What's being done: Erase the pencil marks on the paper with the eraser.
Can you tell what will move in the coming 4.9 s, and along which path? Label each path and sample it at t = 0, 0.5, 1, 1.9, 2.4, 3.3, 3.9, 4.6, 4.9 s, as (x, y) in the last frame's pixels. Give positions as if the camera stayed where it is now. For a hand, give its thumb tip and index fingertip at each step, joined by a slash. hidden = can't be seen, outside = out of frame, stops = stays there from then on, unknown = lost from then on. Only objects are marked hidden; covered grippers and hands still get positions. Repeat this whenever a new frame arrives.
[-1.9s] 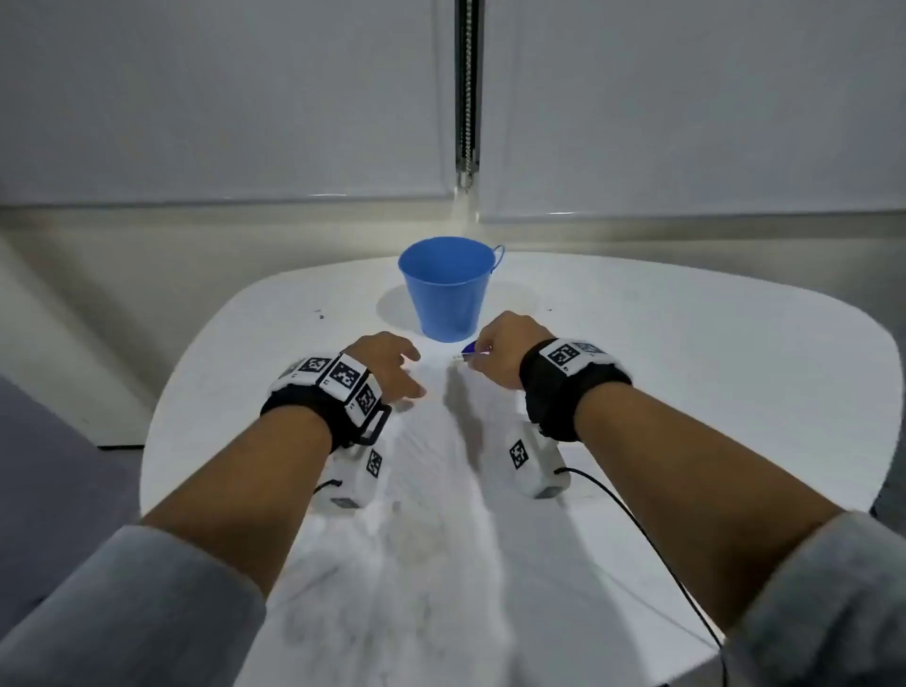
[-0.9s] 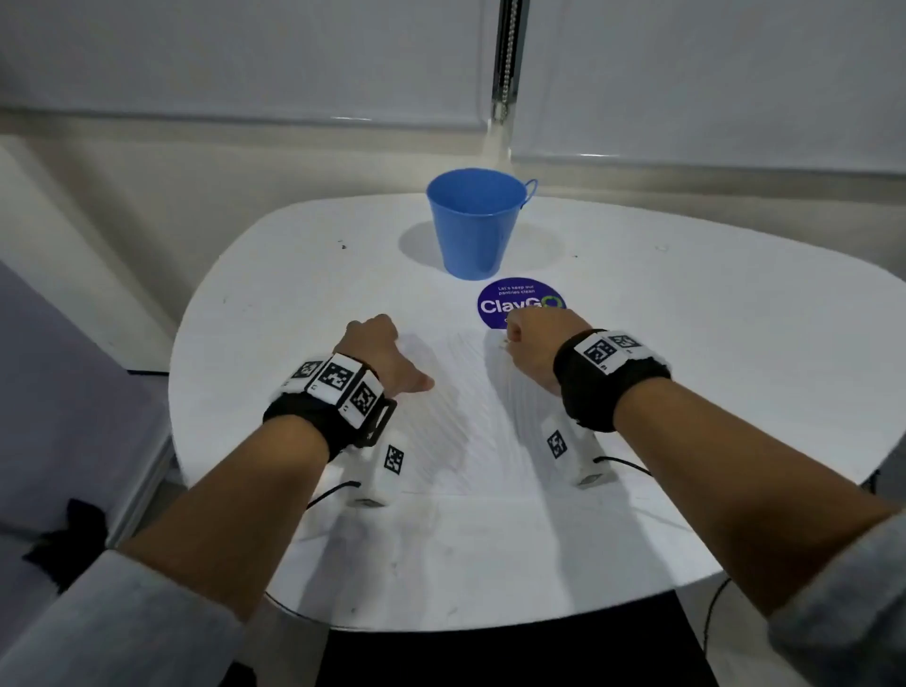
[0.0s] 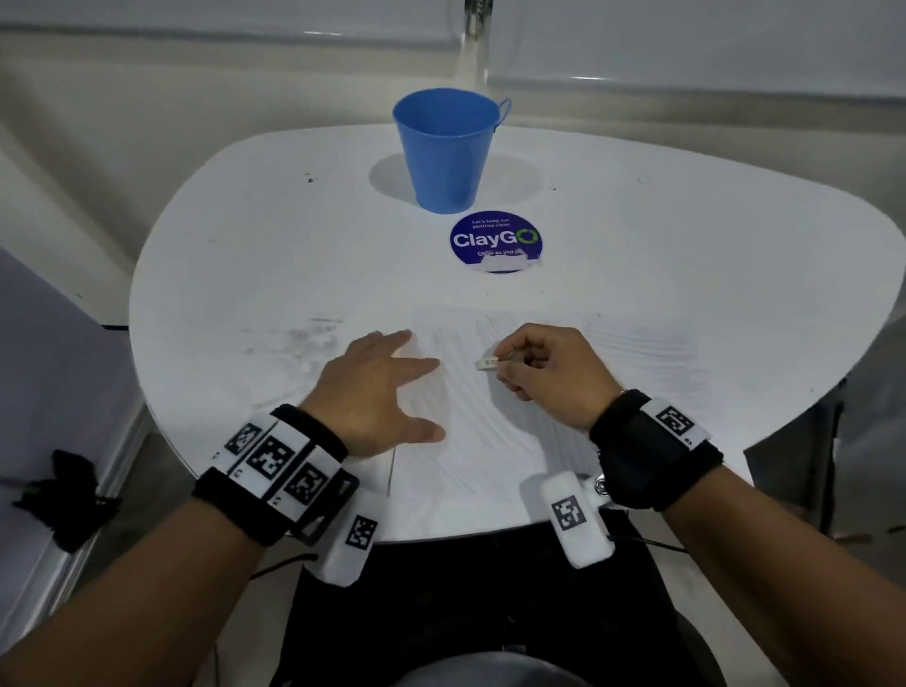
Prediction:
small white eraser: (488, 364) (489, 389) (452, 361) (437, 362) (427, 364) (413, 379) (413, 377) (420, 361) (405, 378)
sheet of paper with pencil marks: (558, 414) (565, 422) (576, 423) (567, 418) (565, 415) (557, 416) (554, 418) stops
left hand: (449, 427)/(439, 352) (435, 440)/(440, 350) (446, 445)/(432, 347) (423, 437)/(423, 336) (417, 436)/(423, 337) (404, 421)/(418, 334) (401, 422)/(415, 332) (397, 407)/(415, 335) (397, 406)/(415, 333)
right hand: (506, 370)/(501, 365) (508, 392)/(508, 388) (465, 364)/(463, 365) (449, 367)/(439, 370) (436, 368)/(420, 366) (421, 380)/(420, 385) (420, 368)/(407, 372) (433, 360)/(421, 361) (412, 372)/(401, 371)

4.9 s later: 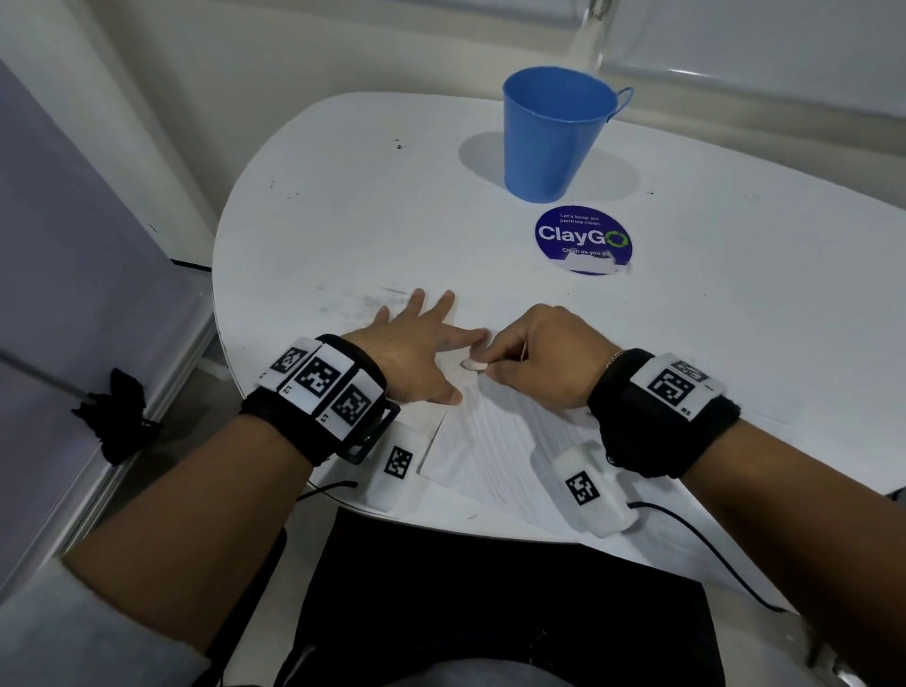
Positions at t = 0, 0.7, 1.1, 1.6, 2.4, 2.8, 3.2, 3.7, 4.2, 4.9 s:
small white eraser: (474, 365) (490, 360) (504, 369) (505, 358) (484, 405) (492, 373) (485, 390) (492, 362) (493, 359) (483, 377)
sheet of paper with pencil marks: (614, 433) (620, 436) (641, 455) (633, 451) (626, 440) (631, 403) stops
left hand: (459, 392)/(487, 320) (459, 401)/(489, 324) (470, 419)/(496, 331) (469, 418)/(499, 335) (473, 408)/(498, 331) (469, 411)/(500, 333) (470, 417)/(500, 331) stops
right hand: (482, 360)/(471, 358) (504, 359)/(488, 356) (512, 372)/(499, 366) (515, 355)/(496, 351) (491, 404)/(476, 406) (504, 375)/(483, 366) (495, 389)/(476, 385) (500, 363)/(483, 366) (501, 357)/(484, 361) (490, 366)/(475, 369)

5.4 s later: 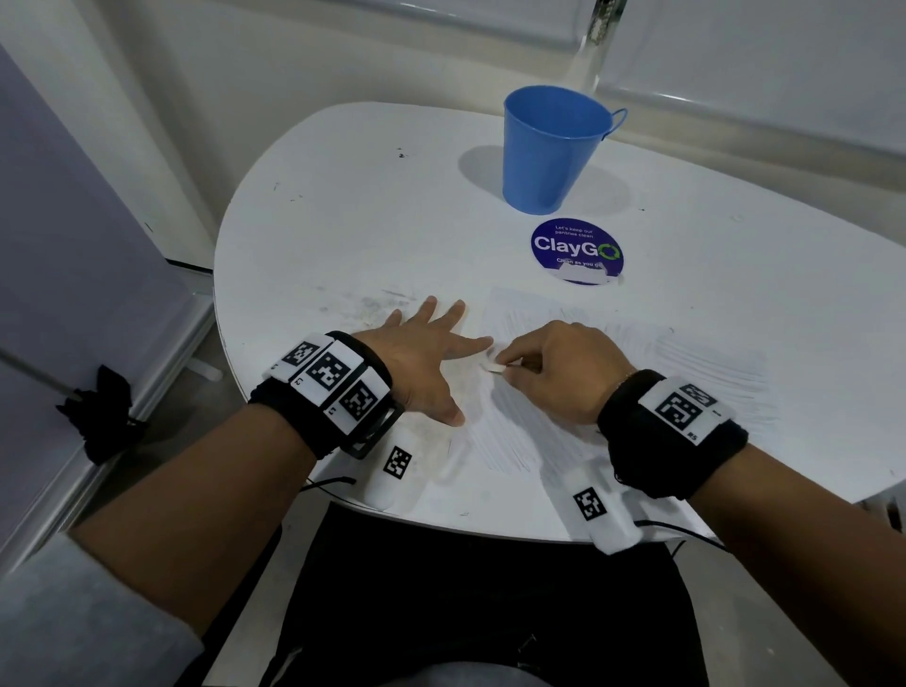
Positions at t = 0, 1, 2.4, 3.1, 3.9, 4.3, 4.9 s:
small white eraser: (494, 367) (487, 393) (496, 400) (496, 430) (502, 412) (498, 423) (503, 413)
sheet of paper with pencil marks: (617, 405) (632, 428) (646, 449) (658, 461) (653, 455) (654, 455) (657, 464)
left hand: (461, 414)/(493, 331) (459, 431)/(501, 343) (461, 443)/(511, 355) (468, 455)/(518, 362) (469, 452)/(516, 359) (469, 455)/(516, 357) (474, 465)/(522, 367)
right hand: (505, 364)/(489, 361) (493, 392)/(480, 390) (507, 403)/(490, 396) (506, 430)/(487, 425) (508, 409)/(491, 405) (505, 423)/(484, 419) (516, 415)/(497, 406)

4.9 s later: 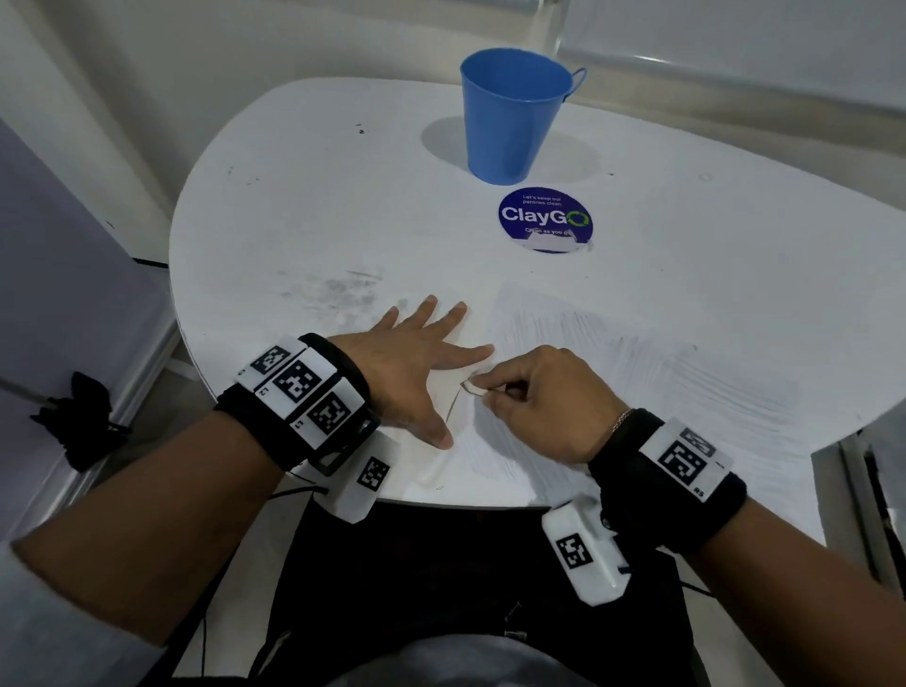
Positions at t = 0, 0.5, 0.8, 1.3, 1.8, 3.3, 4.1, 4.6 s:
small white eraser: (474, 387) (490, 411) (494, 398) (488, 417) (510, 422) (523, 404) (520, 431) (532, 416)
sheet of paper with pencil marks: (628, 425) (656, 456) (658, 453) (663, 450) (676, 445) (689, 436) (698, 447) (701, 446)
left hand: (448, 440)/(493, 340) (455, 457)/(509, 353) (459, 455)/(512, 352) (469, 461)/(514, 354) (482, 466)/(523, 358) (501, 440)/(537, 359) stops
right hand: (487, 388)/(468, 380) (504, 419)/(488, 404) (504, 401)/(489, 388) (499, 420)/(479, 406) (522, 428)/(501, 412) (535, 407)/(514, 395) (533, 432)/(511, 421) (545, 422)/(523, 407)

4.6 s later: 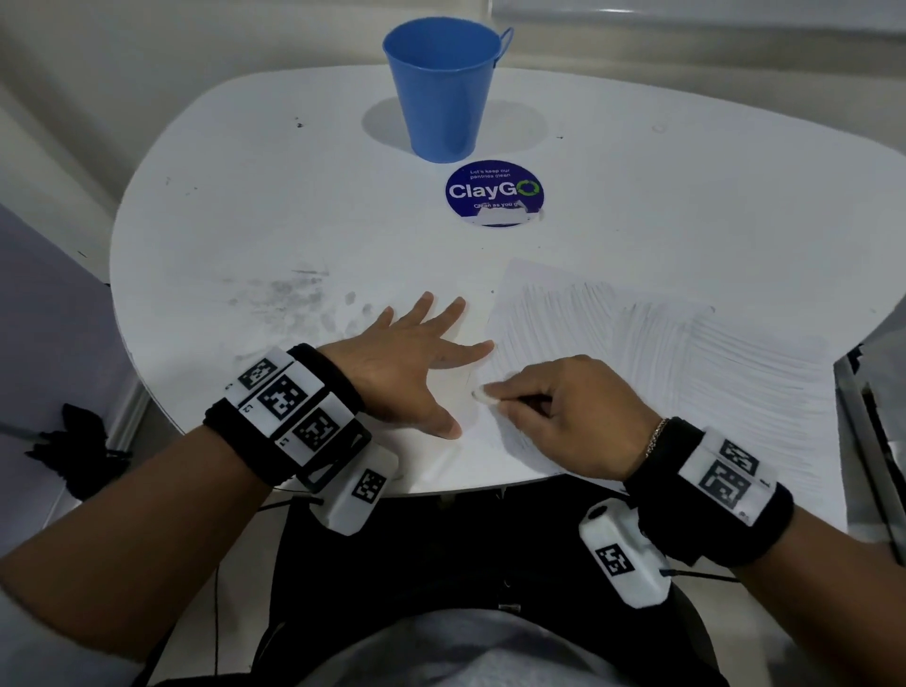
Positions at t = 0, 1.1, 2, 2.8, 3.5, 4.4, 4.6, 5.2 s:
small white eraser: (486, 395) (501, 380) (470, 418) (458, 438) (471, 414) (466, 438) (487, 395) (482, 379)
sheet of paper with pencil marks: (657, 405) (655, 403) (643, 423) (642, 426) (633, 431) stops
left hand: (461, 430)/(496, 337) (460, 427)/(496, 336) (454, 429)/(494, 334) (448, 449)/(493, 334) (460, 424)/(492, 327) (444, 441)/(492, 333) stops
right hand: (499, 399)/(477, 387) (512, 386)/(494, 376) (488, 418)/(465, 409) (468, 438)/(452, 428) (486, 414)/(464, 408) (477, 437)/(455, 428) (490, 400)/(474, 387) (495, 378)/(478, 371)

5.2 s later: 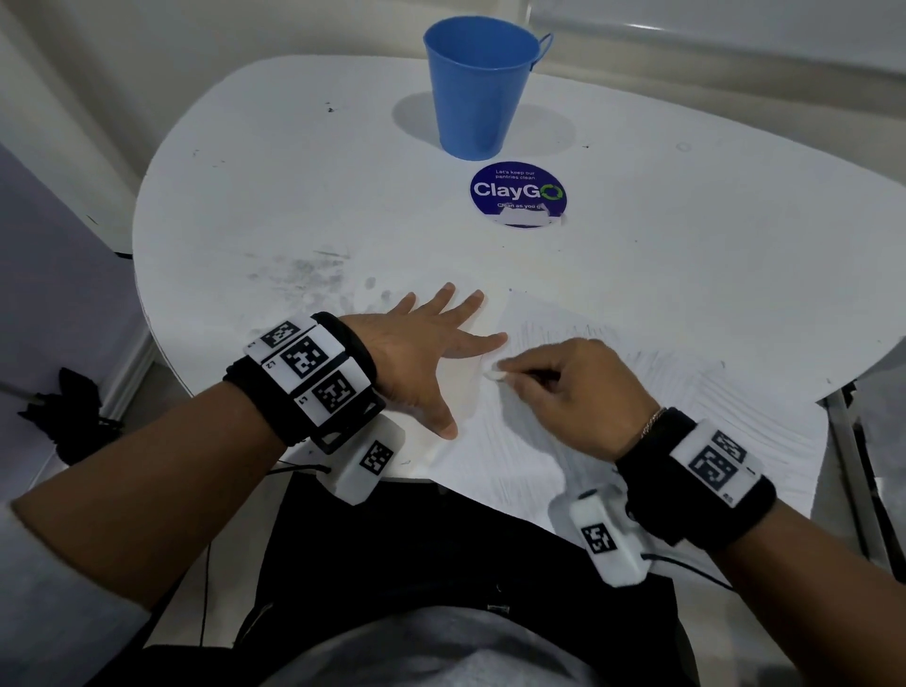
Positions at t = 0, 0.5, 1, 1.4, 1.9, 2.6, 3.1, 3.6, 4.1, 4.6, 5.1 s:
small white eraser: (495, 373) (473, 411) (496, 378) (472, 404) (513, 360) (501, 309) (481, 353) (505, 318) (494, 335) (477, 348) (480, 342)
sheet of paper with pencil marks: (637, 436) (638, 436) (635, 437) (635, 437) (637, 437) (605, 420) stops
left hand: (456, 430)/(508, 327) (454, 431)/(509, 328) (456, 430)/(510, 327) (454, 430)/(507, 326) (458, 422)/(506, 325) (453, 392)/(486, 303) stops
right hand: (509, 373)/(493, 365) (482, 407)/(467, 402) (507, 381)/(494, 374) (476, 401)/(467, 400) (532, 360)/(511, 352) (511, 305)/(495, 303) (497, 349)/(477, 345) (515, 317)/(496, 316) (508, 329)/(488, 329) (482, 339)/(469, 342) (487, 334)/(479, 347)

